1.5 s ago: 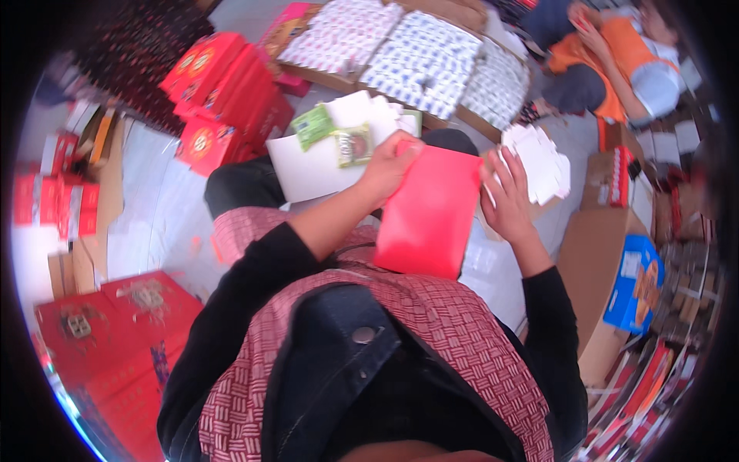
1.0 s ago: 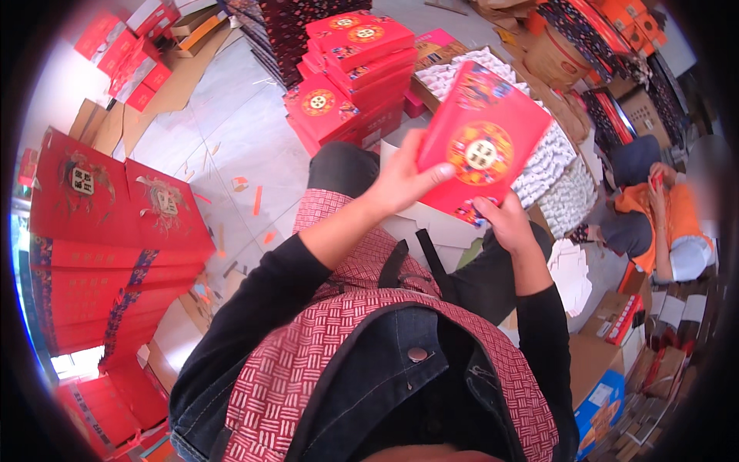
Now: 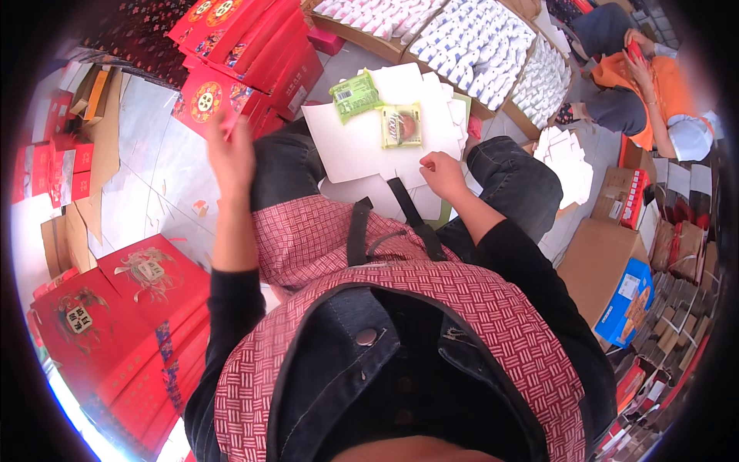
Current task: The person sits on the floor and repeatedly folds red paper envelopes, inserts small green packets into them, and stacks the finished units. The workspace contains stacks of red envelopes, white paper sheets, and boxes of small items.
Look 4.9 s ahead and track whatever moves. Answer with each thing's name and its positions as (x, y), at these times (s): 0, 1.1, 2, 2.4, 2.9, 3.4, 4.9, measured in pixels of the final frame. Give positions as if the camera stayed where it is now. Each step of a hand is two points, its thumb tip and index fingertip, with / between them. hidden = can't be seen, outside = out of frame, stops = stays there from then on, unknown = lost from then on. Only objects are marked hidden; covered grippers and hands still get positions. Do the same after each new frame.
red folding box with white inside: (372, 136) (349, 169) (322, 150) (386, 156) (367, 129) (360, 147) (393, 243)
yellow-green snack packet: (401, 126) (413, 139) hidden hidden hidden hidden (423, 184)
left hand: (244, 120)/(233, 113) (274, 171)/(281, 141) (266, 179)/(293, 155) (349, 167)/(355, 147) (353, 158)/(354, 143) (365, 168)/(344, 127) (363, 233)/(372, 200)
right hand: (422, 167)/(423, 163) (403, 134)/(435, 113) (427, 123)/(426, 96) (433, 124)/(421, 110) (443, 111)/(454, 88) (391, 161)/(406, 114) (404, 224)/(390, 186)

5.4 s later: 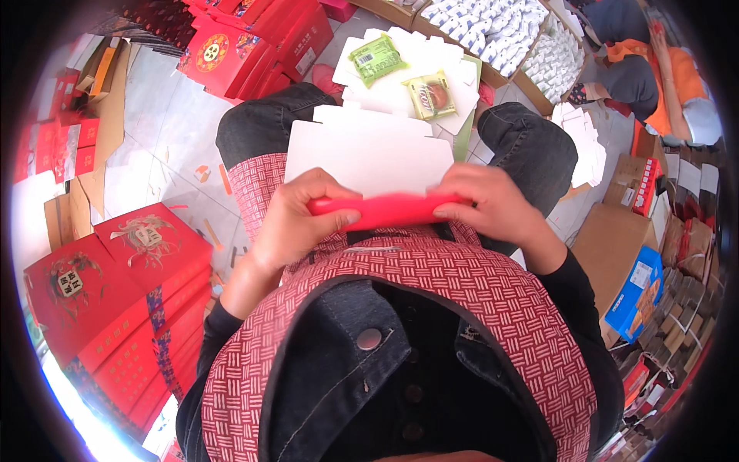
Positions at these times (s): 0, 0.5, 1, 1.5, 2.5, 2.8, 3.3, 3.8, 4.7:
red folding box with white inside: (381, 191) (392, 204) (418, 170) (485, 201) (474, 194) (474, 199) (465, 197) (467, 203) (528, 104)
left hand: (354, 219)/(355, 197) (343, 233)/(342, 223) (355, 192)/(361, 172) (453, 194)/(460, 181) (441, 184)/(449, 174) (437, 166)/(447, 163) (431, 155)/(443, 153) (432, 158)/(444, 156) (528, 172)/(529, 167)
right hand: (440, 213)/(438, 198) (446, 91)/(431, 110) (458, 115)/(464, 101) (503, 132)/(481, 149) (471, 151)/(440, 127) (474, 160)/(443, 132) (491, 179)/(459, 145) (494, 193)/(458, 162) (553, 171)/(562, 146)

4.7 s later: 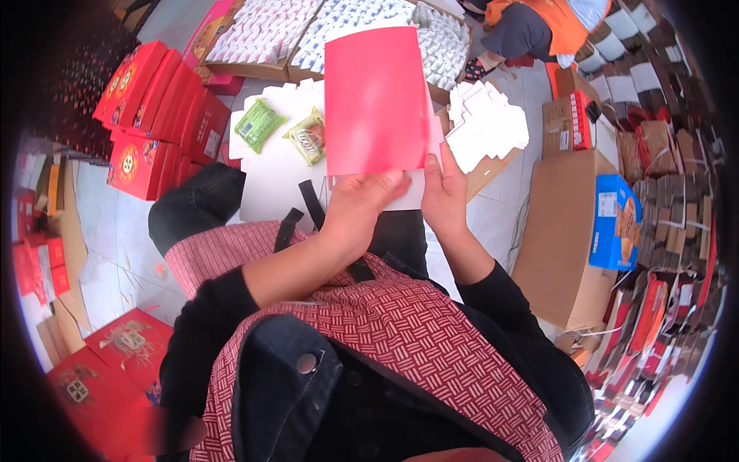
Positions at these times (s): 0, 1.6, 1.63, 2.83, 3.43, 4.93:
red folding box with white inside: (376, 106) (380, 97) (381, 98) (386, 153) (406, 149) (411, 147)
left hand: (396, 171)/(401, 165) (397, 152)/(402, 145) (398, 152)/(402, 146) (365, 103)/(352, 68) (379, 80)/(391, 78) (391, 88)/(397, 75)
right hand: (433, 156)/(434, 127) (429, 151)/(433, 118) (428, 156)/(434, 121) (440, 116)/(441, 87) (461, 105)/(450, 98) (415, 78)/(405, 81)

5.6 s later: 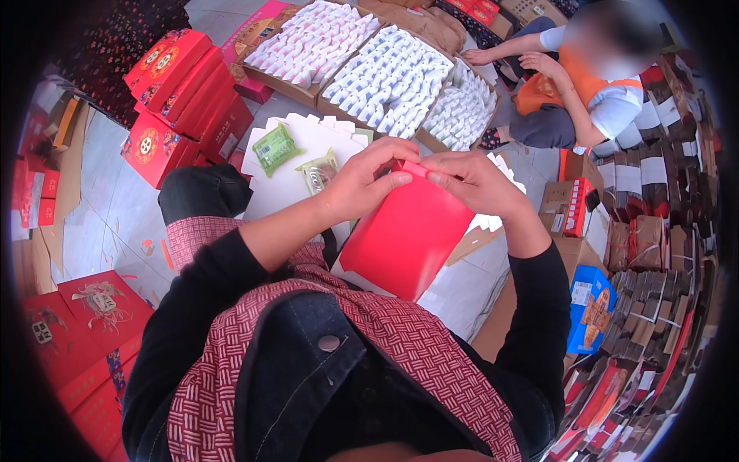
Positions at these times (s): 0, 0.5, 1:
left hand: (406, 178)/(413, 159) (403, 173)/(413, 166) (420, 186)/(425, 170)
right hand: (433, 178)/(416, 160) (440, 177)/(428, 163) (451, 177)/(442, 168)

